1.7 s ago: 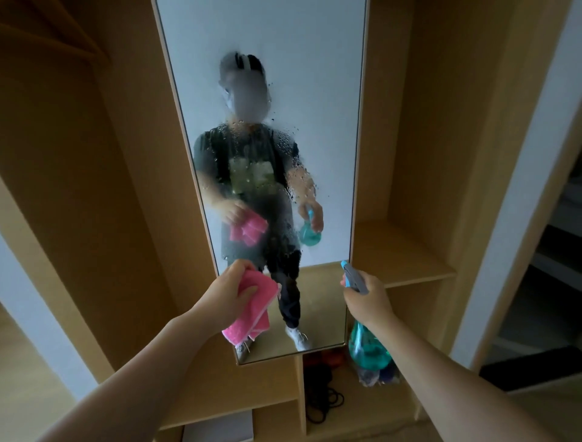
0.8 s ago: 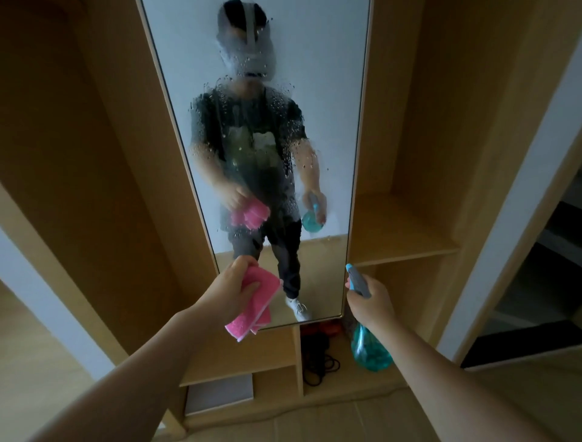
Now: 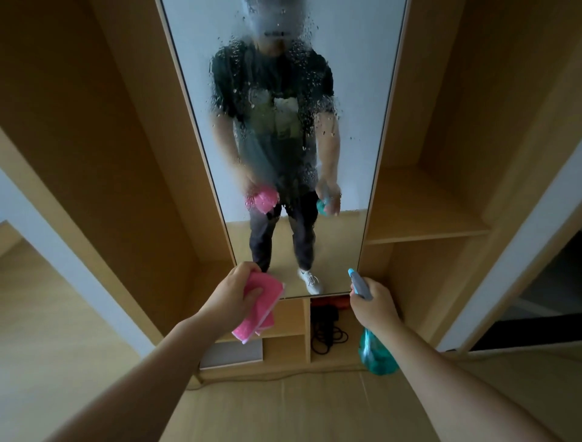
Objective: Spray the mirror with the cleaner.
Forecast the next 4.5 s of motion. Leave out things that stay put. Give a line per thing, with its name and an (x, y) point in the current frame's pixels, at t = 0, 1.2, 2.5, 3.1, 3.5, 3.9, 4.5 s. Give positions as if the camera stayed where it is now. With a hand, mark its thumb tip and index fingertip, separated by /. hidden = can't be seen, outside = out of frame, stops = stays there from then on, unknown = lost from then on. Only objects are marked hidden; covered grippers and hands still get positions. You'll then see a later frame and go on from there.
pink cleaning cloth: (258, 304) (195, 325) (232, 338) (283, 331) (296, 324) (336, 301) (358, 286)
green spray bottle: (374, 334) (300, 337) (312, 359) (362, 361) (372, 355) (414, 287) (421, 227)
left hand: (261, 286)/(262, 273) (195, 305)/(196, 291) (231, 323)/(234, 311) (282, 317)/(286, 305) (295, 311)/(300, 301) (361, 292)/(351, 271) (420, 280)/(407, 223)
right hand: (354, 296)/(351, 295) (282, 304)/(279, 308) (299, 329)/(294, 329) (345, 328)/(342, 320) (358, 324)/(353, 318) (400, 259)/(390, 243) (411, 183)/(401, 183)

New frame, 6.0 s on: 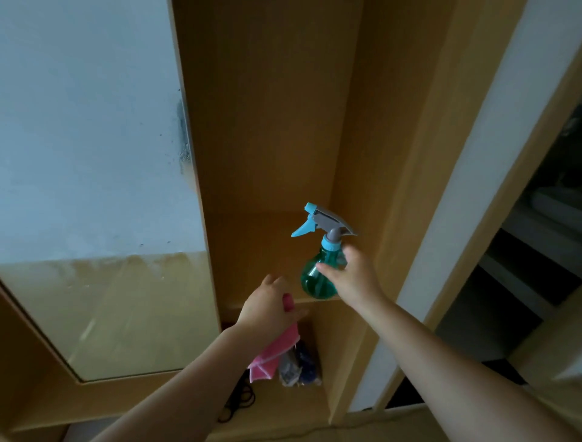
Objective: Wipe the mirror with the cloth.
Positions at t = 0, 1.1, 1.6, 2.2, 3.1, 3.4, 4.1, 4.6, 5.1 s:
pink cleaning cloth: (276, 343) (291, 290) (294, 282) (282, 244) outside outside outside outside outside
green spray bottle: (325, 258) (314, 246) stops
left hand: (307, 307)/(293, 288) (288, 282)/(288, 266) (286, 270)/(291, 258) (289, 215)/(284, 200) outside outside outside outside outside
right hand: (315, 263)/(325, 258) (316, 255)/(321, 245) (315, 265)/(313, 252) (285, 267)/(276, 227) (75, 187)/(69, 171) (37, 163)/(13, 132) outside/(26, 219) outside outside

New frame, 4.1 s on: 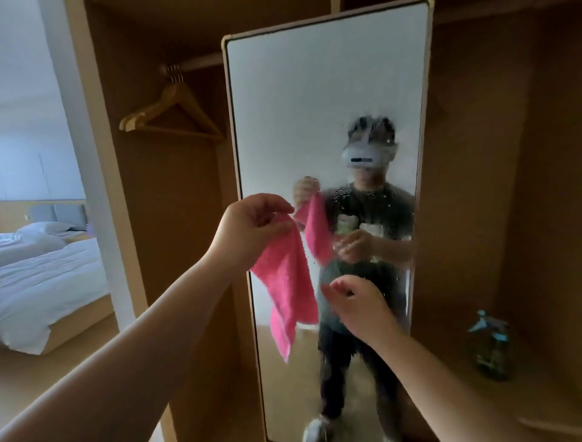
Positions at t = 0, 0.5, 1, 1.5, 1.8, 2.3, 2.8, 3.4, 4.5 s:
pink cleaning cloth: (285, 273) (273, 263) (288, 267) (317, 226) (328, 192) (368, 102) (375, 94) (379, 87) (392, 94)
left hand: (289, 224)/(291, 209) (269, 220)/(268, 208) (261, 224)/(260, 212) (275, 196)/(282, 198) (284, 169)/(289, 171) (335, 127)/(335, 117) (290, 100)/(295, 101) (242, 104)/(240, 86) (241, 123)/(232, 97)
right hand: (317, 285)/(327, 297) (281, 296)/(272, 297) (324, 263)/(333, 232) (357, 195)/(353, 203) (374, 148)/(369, 165) (381, 63)/(402, 22) (355, 88)/(382, 42) (349, 76)/(370, 45) (365, 86)/(379, 58)

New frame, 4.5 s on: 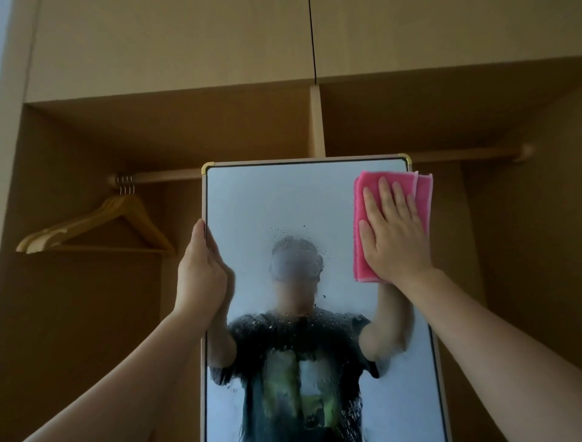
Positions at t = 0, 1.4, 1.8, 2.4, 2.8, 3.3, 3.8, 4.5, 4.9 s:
pink cleaning cloth: (391, 225) (370, 225) (360, 199) (358, 221) (353, 276) (342, 327) (335, 303) (308, 210) (307, 210)
left hand: (206, 250)/(197, 219) (203, 266)/(198, 242) (202, 267)/(198, 242) (203, 269)/(198, 242) (204, 268)/(199, 243) (206, 268)/(204, 242) stops
right hand: (362, 215)/(370, 189) (341, 215)/(345, 186) (329, 189)/(335, 160) (326, 215)/(332, 185) (321, 270)/(328, 238) (309, 321)/(313, 280) (304, 297)/(305, 261) (276, 206)/(278, 175) (273, 207)/(278, 177)

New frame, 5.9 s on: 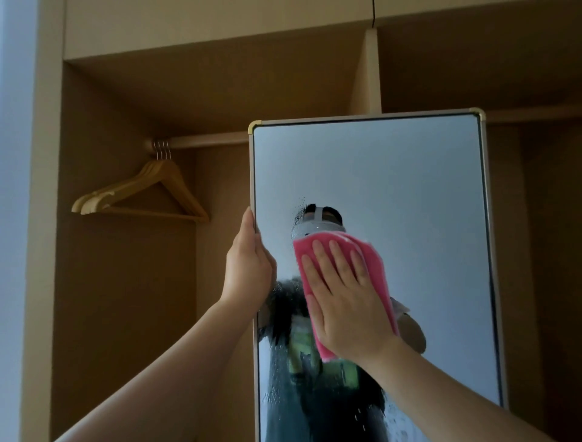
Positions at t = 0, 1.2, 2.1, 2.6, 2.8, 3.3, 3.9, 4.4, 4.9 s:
pink cleaning cloth: (345, 293) (301, 170) (294, 242) (296, 311) (296, 313) (295, 311) (295, 308) (293, 335) (295, 408)
left hand: (255, 239)/(248, 207) (253, 260)/(254, 227) (250, 286)/(252, 253) (251, 323)/(261, 279) (251, 341)/(266, 300) (247, 407)/(256, 363) outside/(267, 431) outside/(268, 441) outside/(267, 435)
right hand: (307, 292)/(307, 250) (263, 166)/(265, 133) (256, 239)/(260, 200) (253, 313)/(260, 268) (256, 312)/(260, 270) (261, 313)/(261, 272) (258, 308)/(260, 266) (255, 333)/(261, 291) (259, 412)/(263, 365)

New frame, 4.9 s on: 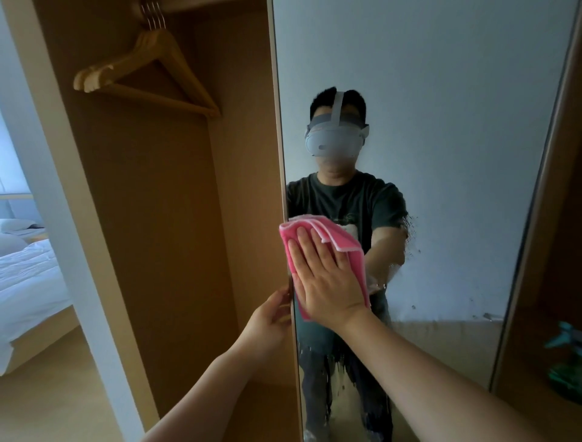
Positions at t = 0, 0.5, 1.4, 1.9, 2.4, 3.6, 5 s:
pink cleaning cloth: (324, 266) (326, 295) (370, 212) (382, 210) (388, 262) (445, 224) (471, 321)
left hand: (290, 323)/(299, 288) (280, 333)/(295, 288) (277, 330)/(297, 286) (282, 320)/(302, 288) stops
right hand: (292, 270)/(293, 233) (296, 304)/(297, 264) (339, 209)/(339, 169) (349, 210)/(352, 168) (357, 262)/(362, 225) (403, 217)/(424, 175) (438, 310)/(455, 276)

